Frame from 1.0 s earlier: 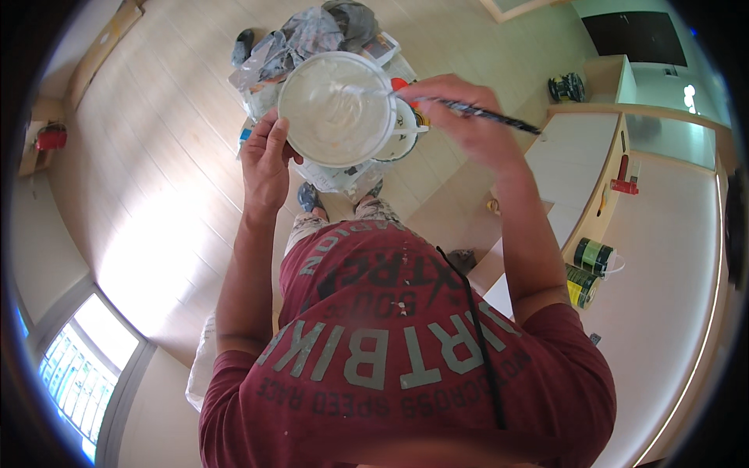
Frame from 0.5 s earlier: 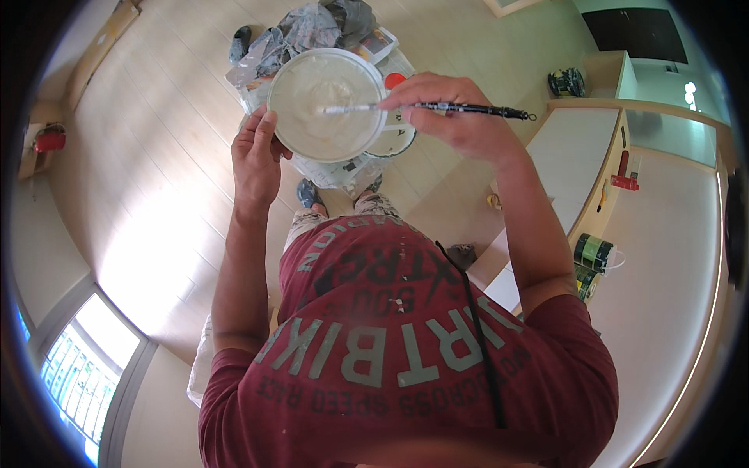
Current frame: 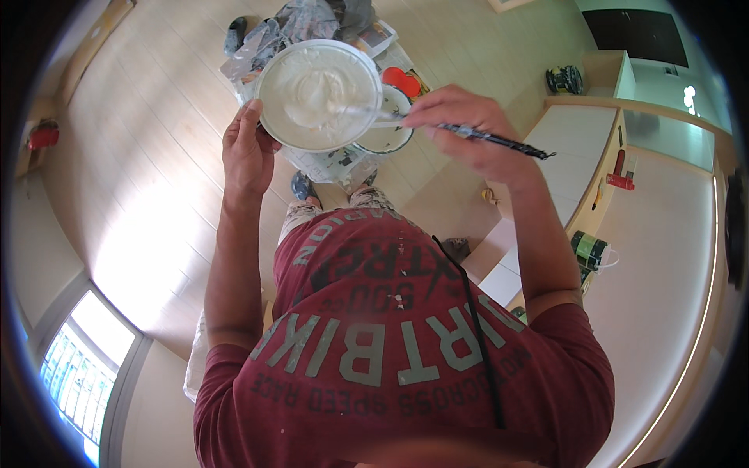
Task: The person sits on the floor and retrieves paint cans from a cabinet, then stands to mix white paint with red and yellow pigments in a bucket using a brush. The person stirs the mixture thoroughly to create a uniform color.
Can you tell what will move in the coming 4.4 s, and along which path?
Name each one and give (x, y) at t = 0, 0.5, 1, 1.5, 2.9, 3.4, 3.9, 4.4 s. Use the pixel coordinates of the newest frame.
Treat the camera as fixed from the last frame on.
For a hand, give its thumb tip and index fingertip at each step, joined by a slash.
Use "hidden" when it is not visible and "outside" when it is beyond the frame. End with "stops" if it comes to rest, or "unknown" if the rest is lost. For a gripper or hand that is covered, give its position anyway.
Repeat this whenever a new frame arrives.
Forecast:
small white paint tub: (318, 96) (318, 97) (310, 93) (321, 94) (289, 113) (299, 126) (301, 120) (301, 120)
black-handled stirring brush: (438, 125) (429, 133) (426, 126) (433, 114) (379, 130) (341, 155) (324, 169) (322, 155)
left hand: (253, 103)/(272, 98) (253, 105)/(271, 99) (247, 108)/(264, 100) (258, 106)/(271, 97) (254, 137)/(268, 131) (273, 147)/(280, 144) (270, 164)/(264, 161) (279, 321)/(276, 319)
right hand: (433, 135)/(412, 123) (426, 135)/(404, 124) (417, 128)/(401, 115) (411, 122)/(396, 109) (371, 135)/(360, 125) (340, 161)/(336, 144) (326, 172)/(317, 153) (345, 176)/(324, 163)

